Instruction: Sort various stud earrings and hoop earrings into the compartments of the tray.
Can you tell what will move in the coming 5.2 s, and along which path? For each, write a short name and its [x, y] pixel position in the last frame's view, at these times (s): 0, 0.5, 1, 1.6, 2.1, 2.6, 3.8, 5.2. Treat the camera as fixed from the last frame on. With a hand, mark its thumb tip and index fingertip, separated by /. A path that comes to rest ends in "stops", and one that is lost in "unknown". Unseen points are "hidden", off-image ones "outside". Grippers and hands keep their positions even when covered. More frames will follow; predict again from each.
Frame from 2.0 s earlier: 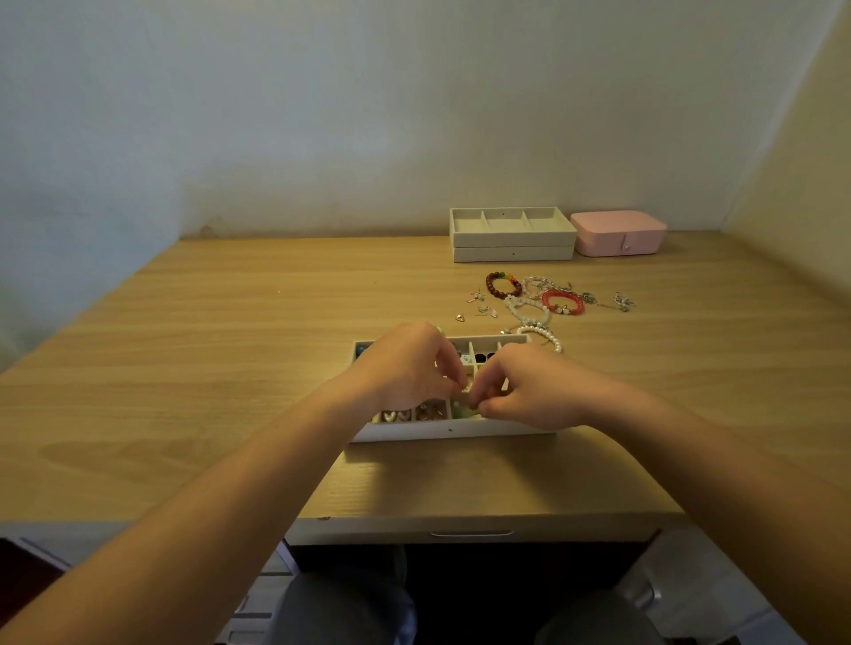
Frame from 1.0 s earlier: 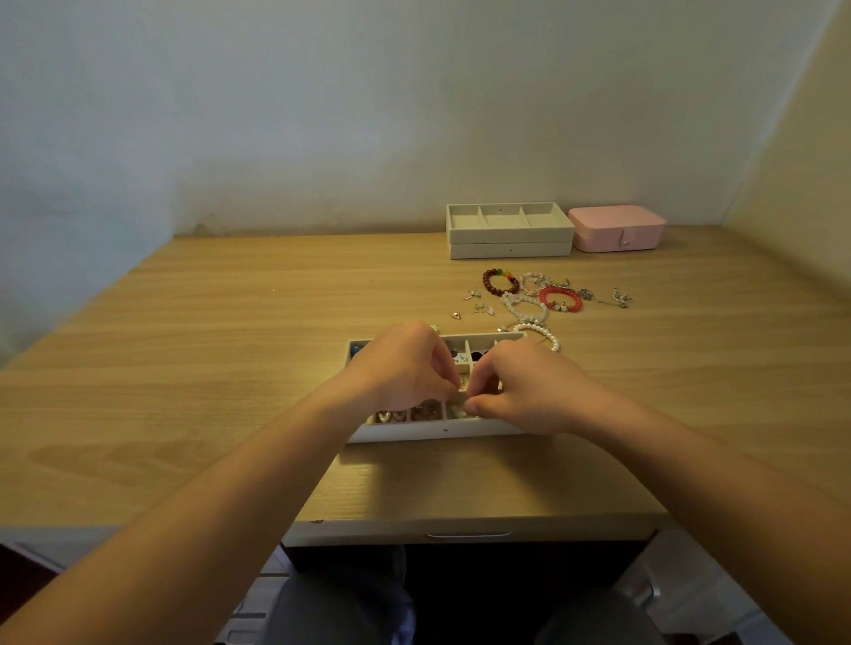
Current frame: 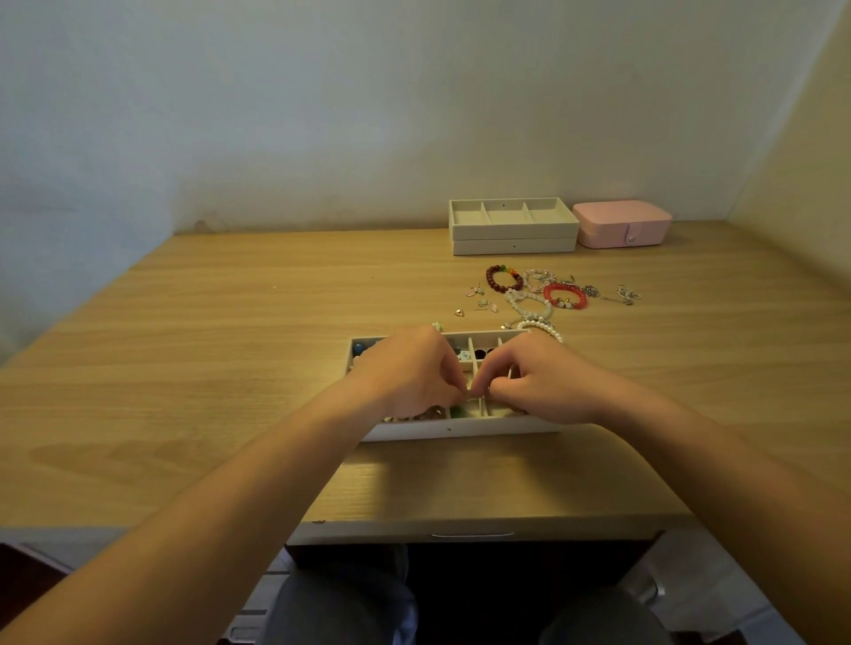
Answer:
green drop earring: [437, 326] [437, 326] [437, 326] [437, 326] [432, 328] [439, 318] [448, 289] [465, 318]
left hand: [463, 395]/[466, 395] [445, 383]/[460, 398] [448, 394]/[466, 408] [438, 357]/[453, 370] [445, 317]/[438, 313] [457, 304]/[446, 300] [446, 288]/[445, 274] [449, 335]/[461, 323]
right hand: [487, 381]/[465, 396] [480, 396]/[449, 400] [482, 398]/[446, 400] [483, 365]/[468, 380] [473, 280]/[458, 290] [470, 290]/[454, 285] [461, 283]/[453, 270] [468, 292]/[458, 289]

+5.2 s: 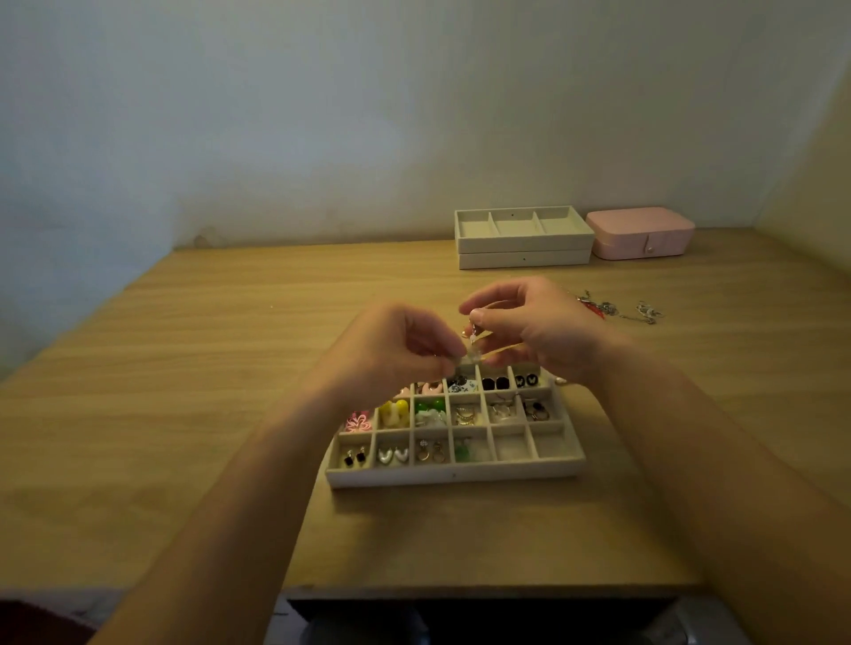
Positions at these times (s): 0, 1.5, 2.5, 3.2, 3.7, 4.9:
green drop earring: [471, 348] [478, 448] [472, 455] [478, 453] [468, 458] [468, 458]
gold triangle earring: [466, 335] [466, 335] [466, 335] [466, 335] [466, 335] [481, 302]
left hand: [453, 369]/[466, 355] [484, 483]/[477, 451] [488, 477]/[475, 439] [477, 472]/[474, 454] [468, 351]/[469, 354] [482, 297]/[482, 283]
right hand: [474, 319]/[463, 315] [469, 421]/[461, 398] [487, 437]/[460, 446] [491, 435]/[467, 446] [514, 304]/[501, 303] [487, 301]/[480, 283]

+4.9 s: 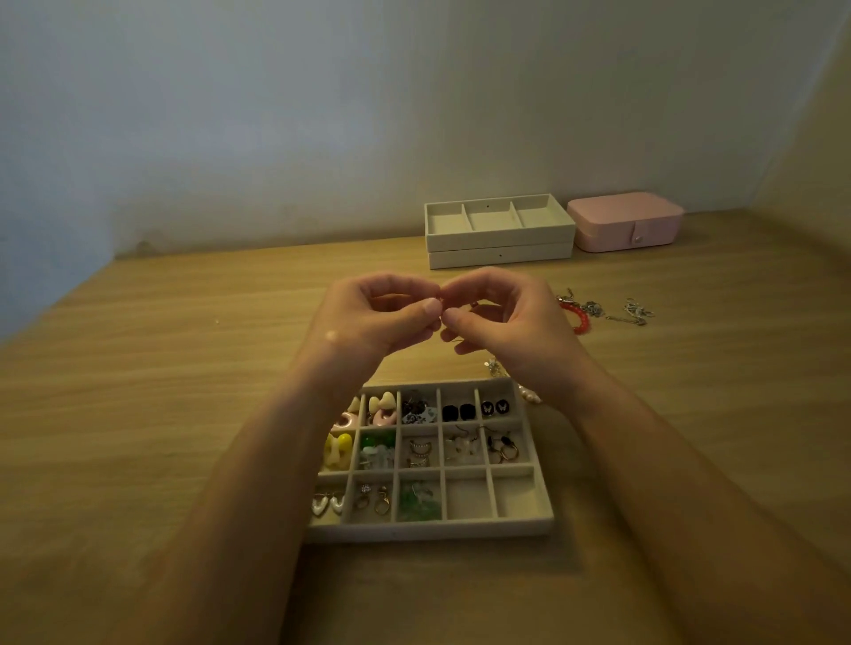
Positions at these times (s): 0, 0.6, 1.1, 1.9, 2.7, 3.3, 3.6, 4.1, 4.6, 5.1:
gold triangle earring: [441, 315] [435, 311] [451, 358] [455, 509] [477, 528] stops
gold triangle earring: [491, 366] [491, 366] [491, 366] [491, 366] [491, 366] [491, 366] [491, 366] [491, 366] [491, 360] [465, 330]
left hand: [440, 312]/[440, 294] [430, 319]/[438, 310] [431, 336]/[420, 343] [415, 522]/[414, 534] [415, 493]/[424, 501] [432, 523]/[421, 522] [426, 458]/[420, 459] [421, 393]/[428, 391] [422, 345]/[432, 347] [464, 341]/[465, 320]
right hand: [448, 313]/[441, 292] [441, 315]/[436, 294] [454, 353]/[444, 350] [459, 489]/[445, 496] [476, 464]/[447, 469] [466, 442]/[447, 444] [507, 370]/[488, 353] [515, 326]/[493, 332] [497, 363]/[483, 362] [466, 336]/[467, 323]

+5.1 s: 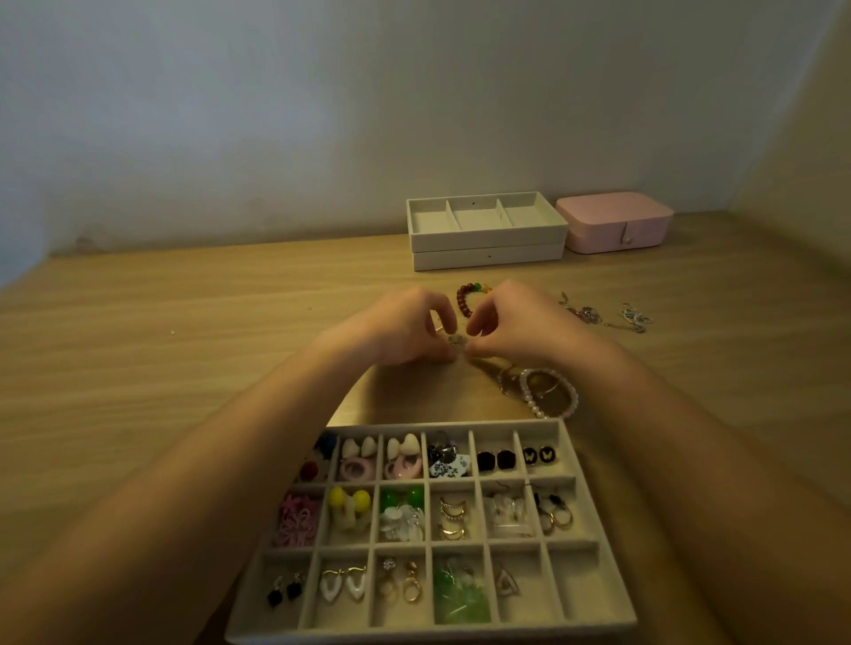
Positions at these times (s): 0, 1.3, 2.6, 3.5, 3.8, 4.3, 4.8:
gold triangle earring: [459, 340] [440, 300] [523, 552] [526, 582] [527, 591] [536, 608] [490, 615]
pale pink hook earring: [452, 338] [448, 386] stops
left hand: [458, 352]/[458, 329] [439, 307]/[436, 292] [479, 513]/[495, 494] [488, 538]/[502, 489] [463, 535]/[503, 492] [476, 542]/[518, 494] [431, 467]/[435, 418]
right hand: [459, 347]/[459, 331] [444, 296]/[436, 301] [527, 543]/[507, 546] [530, 551]/[513, 587] [550, 521]/[505, 530] [557, 539]/[509, 533] [542, 455]/[537, 435]

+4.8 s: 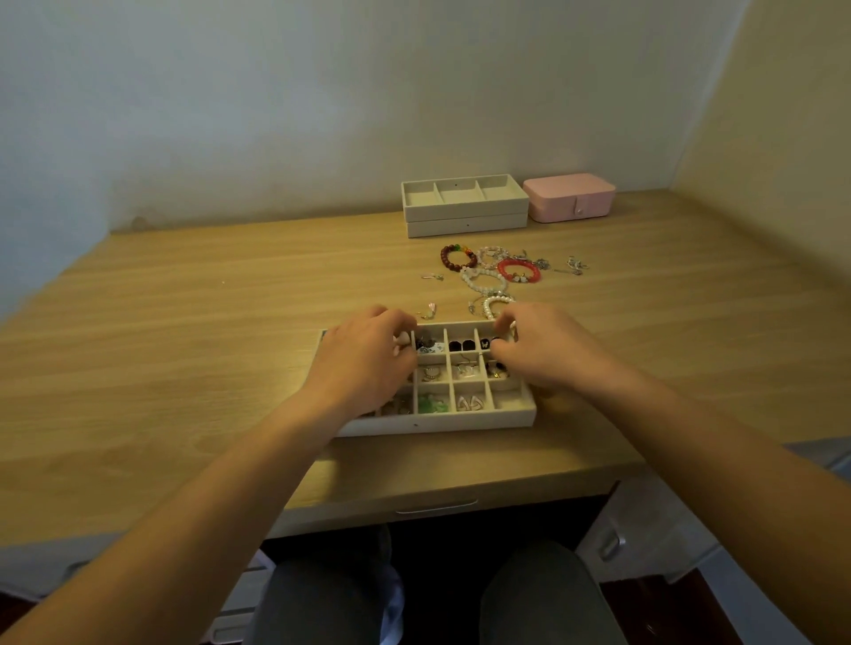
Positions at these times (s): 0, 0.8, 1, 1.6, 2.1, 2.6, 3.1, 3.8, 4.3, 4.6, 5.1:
pale pink hook earring: [429, 310] [424, 315] [426, 317] [435, 274] [436, 263] [454, 275] [467, 362] [472, 388] [476, 386] [477, 381] [471, 381]
left hand: [416, 342]/[419, 317] [408, 279]/[413, 274] [417, 269]/[422, 264] [432, 258]/[428, 251] [422, 256]/[412, 239] [440, 255]/[431, 237] [461, 353]/[458, 329] [468, 381]/[467, 356] [469, 382]/[473, 365] [472, 377]/[479, 359] [468, 376]/[469, 355]
right hand: [491, 340]/[490, 332] [425, 318]/[420, 310] [426, 319]/[427, 316] [428, 252]/[424, 269] [444, 267]/[439, 261] [470, 293]/[462, 284] [481, 370]/[469, 368] [474, 398]/[472, 396] [489, 372]/[469, 387] [484, 378]/[470, 393] [468, 377]/[466, 389]

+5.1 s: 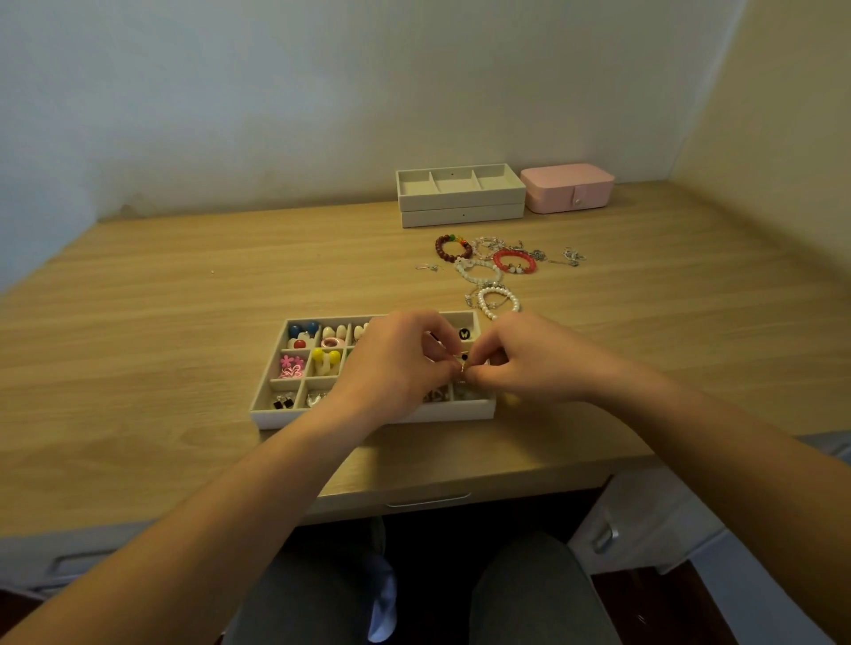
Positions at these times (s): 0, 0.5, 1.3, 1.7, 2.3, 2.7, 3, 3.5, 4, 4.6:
pale pink hook earring: [463, 374] hidden hidden hidden [467, 392] stops
pale pink hook earring: [427, 267] [427, 267] [427, 267] [427, 267] [427, 267] [427, 267] [414, 262] [416, 254] [426, 229] [439, 257]
left hand: [460, 369]/[461, 347] [459, 367]/[455, 347] [458, 350]/[469, 343] [440, 367]/[474, 381] [431, 335]/[450, 335] [393, 277]/[397, 269] [393, 244]/[402, 244] [394, 236]/[392, 225] [415, 237]/[414, 234] [430, 243]/[418, 220]
right hand: [459, 369]/[458, 381] [484, 381]/[466, 400] [486, 384]/[463, 396] [490, 380]/[460, 396] [474, 317]/[459, 327] [454, 255]/[440, 240] [418, 261]/[412, 247] [414, 240]/[402, 241] [440, 219]/[431, 219] [433, 231]/[434, 232]

